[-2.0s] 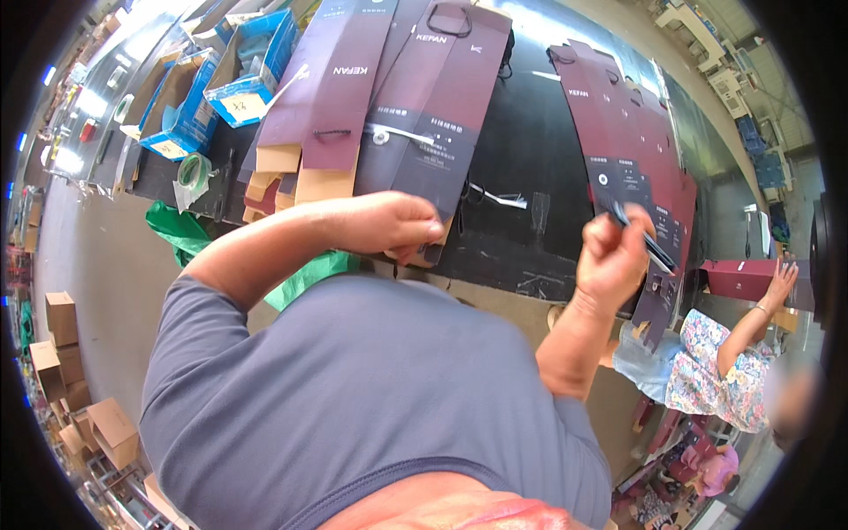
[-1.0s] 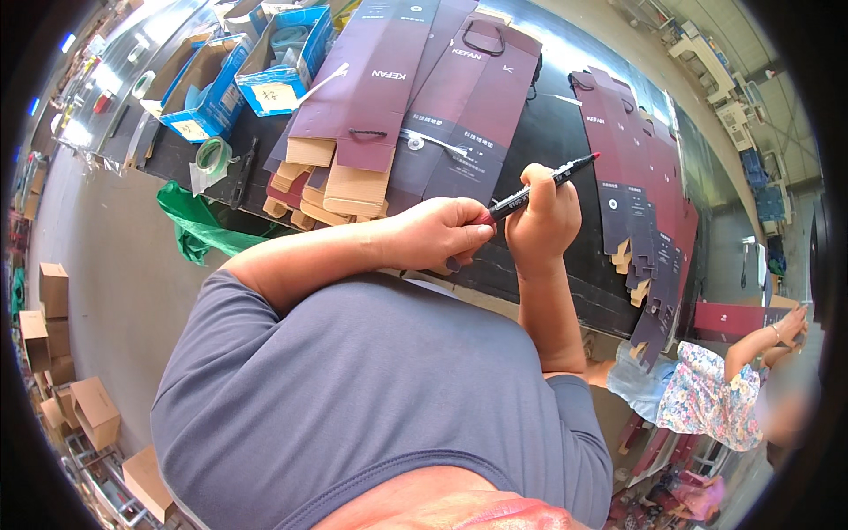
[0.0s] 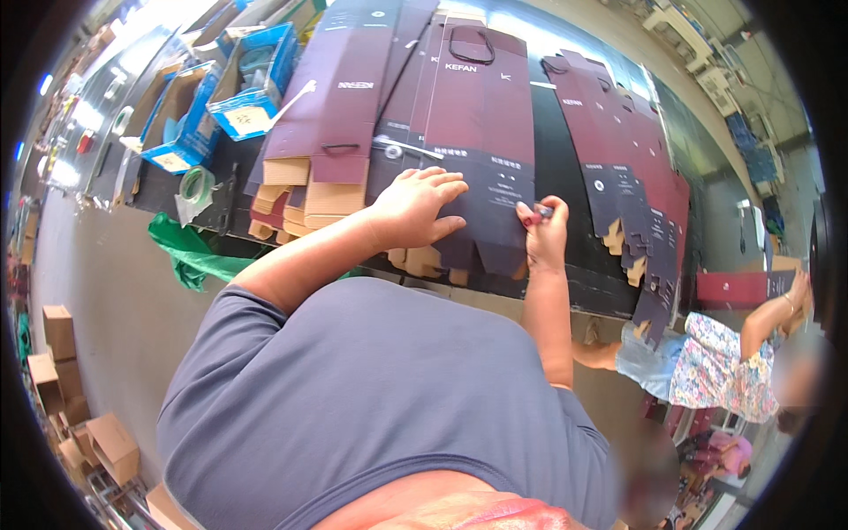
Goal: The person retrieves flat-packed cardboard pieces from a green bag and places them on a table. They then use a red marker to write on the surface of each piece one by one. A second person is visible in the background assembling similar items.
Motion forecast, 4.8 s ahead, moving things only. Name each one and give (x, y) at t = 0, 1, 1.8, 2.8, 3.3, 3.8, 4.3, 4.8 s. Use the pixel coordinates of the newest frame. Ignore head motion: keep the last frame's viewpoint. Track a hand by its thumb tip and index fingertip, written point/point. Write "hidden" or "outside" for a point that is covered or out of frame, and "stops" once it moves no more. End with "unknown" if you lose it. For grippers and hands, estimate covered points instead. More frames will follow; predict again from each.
red marker pen: (541, 212) (586, 263) (595, 274) (580, 267) (587, 274) (621, 281) (598, 249) (590, 250)
flat maroon and navy carton: (477, 139) (535, 202) (543, 206) (538, 203) (556, 207) (550, 200) (535, 192) (534, 192)
flat maroon and navy carton: hidden (468, 130) (419, 112) (409, 88) stops
left hand: (458, 224)/(461, 186) (453, 198)/(451, 156) (389, 119)/(344, 105) (496, 271)/(481, 232) (545, 285)/(568, 250) (508, 289)/(517, 265) (499, 288)/(508, 263) (499, 289)/(509, 262)
right hand: (517, 206)/(539, 201) (567, 249)/(571, 243) (584, 258)/(585, 255) (562, 249)/(566, 248) (588, 249)/(584, 248) (614, 265)/(613, 261) (579, 238)/(581, 233) (571, 236)/(573, 233)

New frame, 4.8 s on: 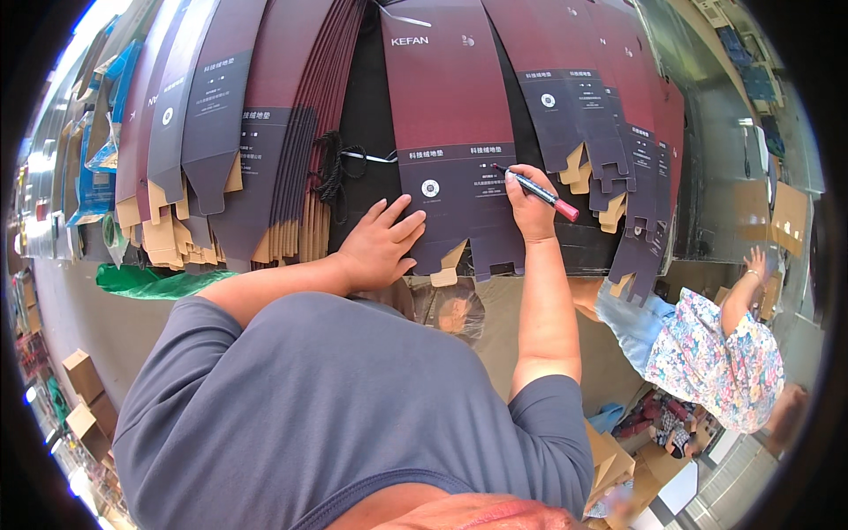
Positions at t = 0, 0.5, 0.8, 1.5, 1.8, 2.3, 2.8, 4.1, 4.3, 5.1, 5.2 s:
red marker pen: (539, 192) (554, 196) (533, 222) (534, 229) (329, 151) (287, 147) (383, 207) (519, 212) (520, 211) (615, 251) (607, 248)
flat maroon and navy carton: (452, 122) (451, 124) (426, 144) stops
flat maroon and navy carton: (205, 73) (205, 73) (202, 72) (216, 94) (223, 86) (214, 102) (275, 121) (432, 168) (432, 171) (555, 195) (542, 191)
left hand: (412, 262)/(422, 226) (408, 261)/(417, 227) (284, 113)/(267, 73) (252, 164)/(235, 134) (231, 158)/(202, 129) (212, 163)/(181, 138) (241, 169)/(218, 124) (397, 206)/(381, 173) (397, 207)/(381, 174) (485, 238)/(468, 188) (485, 231)/(464, 195)
right hand: (508, 176)/(513, 171) (532, 174)/(536, 159) (517, 213)/(536, 187) (514, 207)/(535, 183) (304, 143)/(301, 109) (264, 150)/(298, 97) (352, 194)/(391, 151) (484, 202)/(488, 196) (485, 200)/(489, 195) (622, 248)/(608, 251) (617, 246)/(600, 249)

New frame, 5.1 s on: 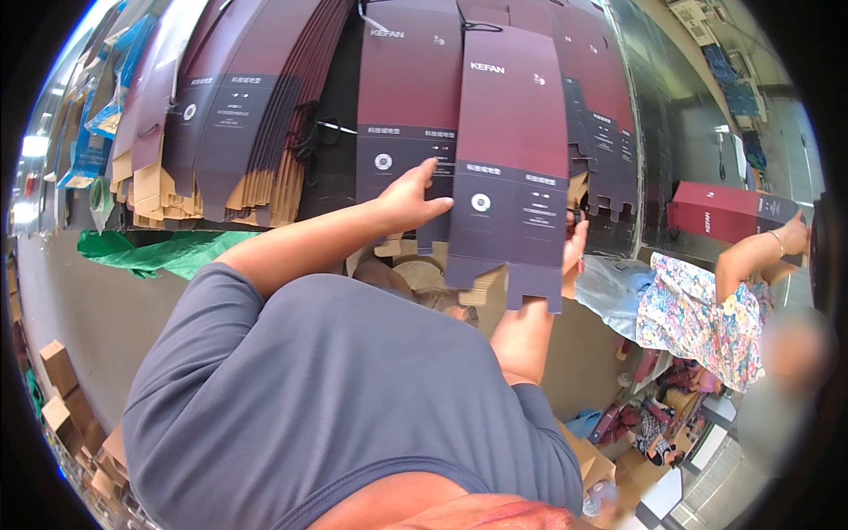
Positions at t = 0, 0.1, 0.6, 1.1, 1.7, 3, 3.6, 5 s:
red marker pen: (578, 223) (569, 218) (524, 203) (505, 201) (526, 203) (325, 159) (514, 200) (566, 227)
flat maroon and navy carton: (511, 159) (499, 154) (433, 135) (430, 136) (433, 138) (442, 117) stops
flat maroon and navy carton: (232, 86) (232, 86) (232, 86) (232, 86) (232, 86) (260, 76) (427, 137) (469, 144)
left hand: (447, 203)/(433, 160) (447, 194)/(429, 167) (383, 185)/(379, 170) (386, 185)/(383, 170) (391, 186)/(387, 170) (210, 123)/(220, 111) (381, 173)/(376, 166) (446, 200)/(476, 171)
right hand: (584, 220)/(570, 223) (579, 217)/(561, 219) (499, 186)/(503, 175) (474, 185)/(480, 180) (506, 182)/(508, 177) (301, 143)/(324, 115) (495, 179)/(494, 165) (574, 205)/(565, 200)

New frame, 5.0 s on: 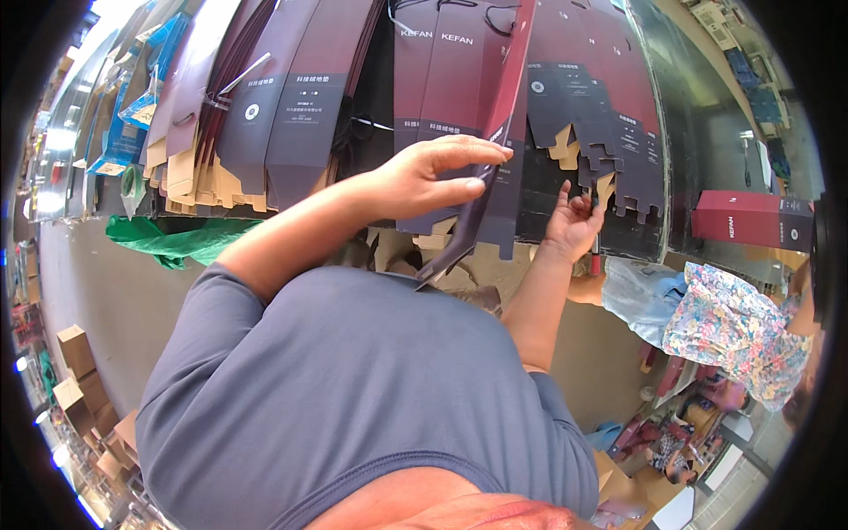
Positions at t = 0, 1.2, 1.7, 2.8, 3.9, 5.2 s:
red marker pen: (595, 228) (537, 185) (531, 183) (366, 141) (545, 209) (577, 210)
flat maroon and navy carton: (497, 132) (452, 124) (451, 121) (522, 56) stops
flat maroon and navy carton: (289, 86) (289, 86) (289, 86) (296, 75) (455, 129) (460, 116)
left hand: (477, 189)/(505, 162) (424, 184)/(408, 151) (424, 184)/(408, 149) (291, 151)/(264, 122) (413, 161)/(408, 139) (422, 147)/(451, 117)
right hand: (602, 205)/(594, 200) (507, 169)/(509, 164) (501, 167)/(504, 166) (337, 138)/(357, 110) (534, 182)/(550, 165) (574, 178)/(568, 168)

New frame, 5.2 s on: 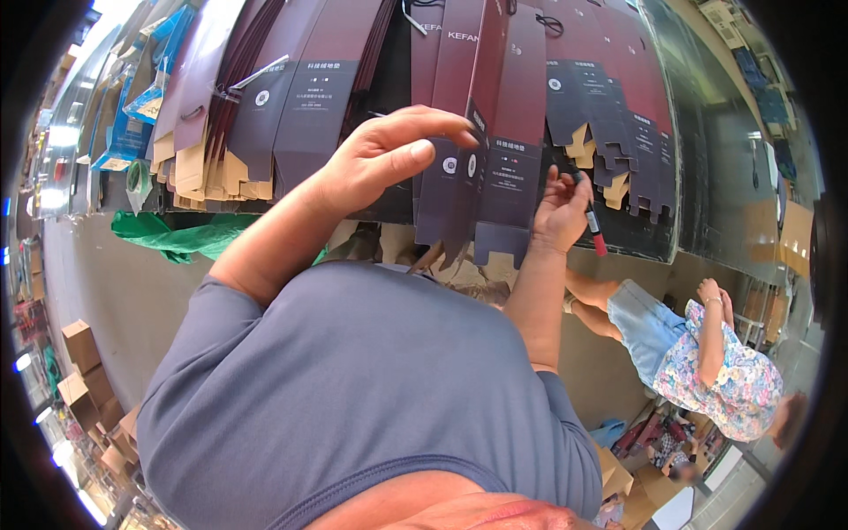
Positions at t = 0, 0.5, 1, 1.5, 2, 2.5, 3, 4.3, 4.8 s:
red marker pen: (590, 215) (605, 182) (635, 225) (583, 209) (553, 200) (545, 200) (553, 199) (414, 129) (449, 158)
flat maroon and navy carton: (480, 126) (537, 123) (517, 141) (479, 135) (467, 136) (464, 138) (466, 138) (476, 112) (476, 112)
flat maroon and navy carton: (298, 77) (298, 77) (298, 77) (298, 77) (298, 77) (298, 77) (298, 77) (316, 66) (324, 62)
left hand: (439, 156)/(468, 124) (518, 167)/(527, 171) (453, 163)/(435, 120) (450, 163)/(421, 116) (432, 171)/(412, 122) (432, 170)/(414, 121) (433, 171)/(414, 122) (296, 119)/(251, 102) (267, 118)/(273, 97)
right hand: (588, 182)/(581, 172) (620, 187)/(610, 176) (642, 215)/(631, 203) (577, 194)/(566, 182) (522, 183)/(526, 179) (515, 183)/(520, 178) (521, 182)/(524, 178) (394, 122)/(401, 104) (415, 135)/(433, 117)

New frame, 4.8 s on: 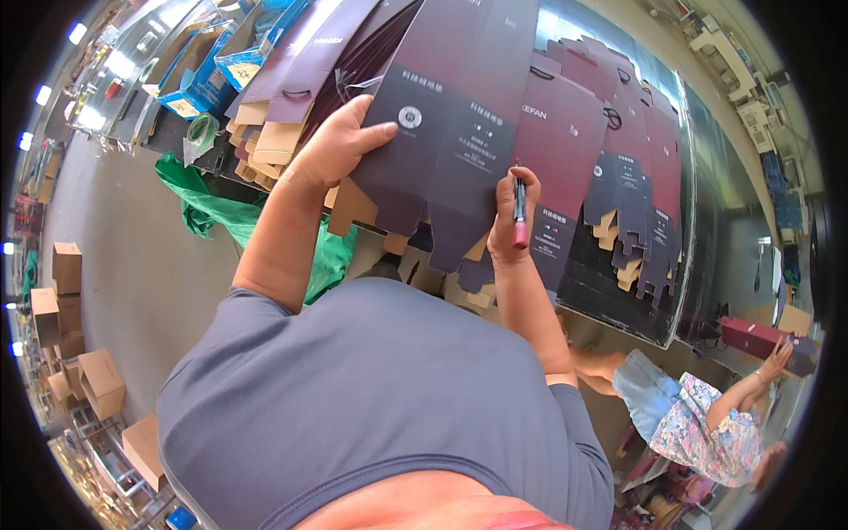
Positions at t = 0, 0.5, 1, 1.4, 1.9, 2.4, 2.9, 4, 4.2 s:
red marker pen: (519, 209) (446, 199) (595, 269) (577, 258) (567, 245) (625, 304) (584, 273) (597, 270) (510, 217)
flat maroon and navy carton: (450, 99) (461, 75) (526, 185) (525, 186) (523, 184) (575, 216) (528, 208) (557, 187) (557, 187)
left hand: (398, 124)/(400, 109) (403, 103)/(408, 88) (484, 210)/(479, 198) (477, 211)/(473, 202) (477, 212)/(474, 203) (542, 280)/(587, 258) (477, 242)/(484, 200) (444, 139)/(430, 101) (416, 150)/(393, 123)
right hand: (499, 183)/(514, 173) (480, 157)/(478, 147) (585, 245)/(585, 234) (551, 236)/(554, 233) (547, 225)/(551, 223) (626, 272)/(622, 270) (562, 250)/(566, 247) (590, 241)/(593, 229) (498, 185)/(502, 170)

